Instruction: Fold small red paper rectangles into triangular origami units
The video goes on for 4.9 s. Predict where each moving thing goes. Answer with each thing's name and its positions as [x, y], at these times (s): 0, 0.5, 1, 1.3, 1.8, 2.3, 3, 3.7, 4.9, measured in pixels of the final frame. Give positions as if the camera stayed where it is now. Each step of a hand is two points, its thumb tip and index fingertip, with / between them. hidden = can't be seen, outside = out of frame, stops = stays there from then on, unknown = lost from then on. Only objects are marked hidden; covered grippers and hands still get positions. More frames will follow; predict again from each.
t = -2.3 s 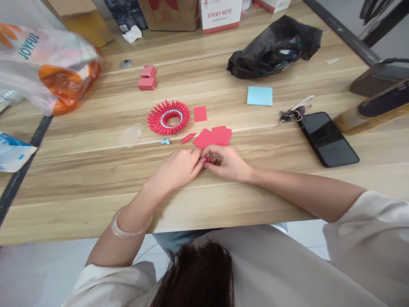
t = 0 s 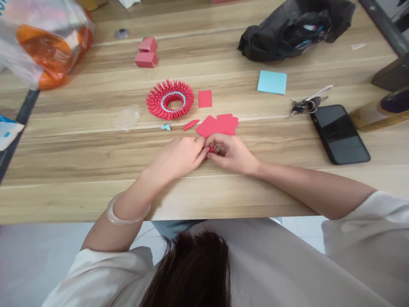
small folded red paper: [211, 149] [211, 150] [211, 150] [210, 150] [210, 149] [210, 149] [211, 148] [210, 141] [207, 142]
right hand: [210, 156]/[207, 153] [210, 156]/[206, 153] [210, 156]/[206, 152] [209, 156]/[205, 153] [209, 156]/[205, 153] [209, 156]/[205, 153] [208, 155]/[205, 152] [208, 145]/[211, 141] [207, 143]/[211, 141]

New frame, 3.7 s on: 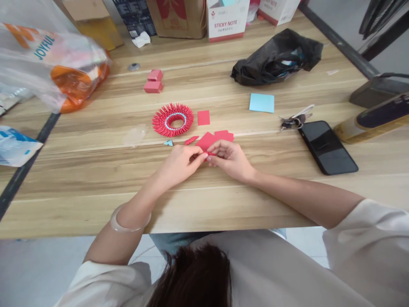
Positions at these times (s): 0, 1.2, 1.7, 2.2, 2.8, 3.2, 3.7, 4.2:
left hand: [206, 156]/[204, 164] [207, 160]/[204, 163] [203, 152]/[202, 156] [203, 152]/[204, 149] [205, 156]/[205, 151] stops

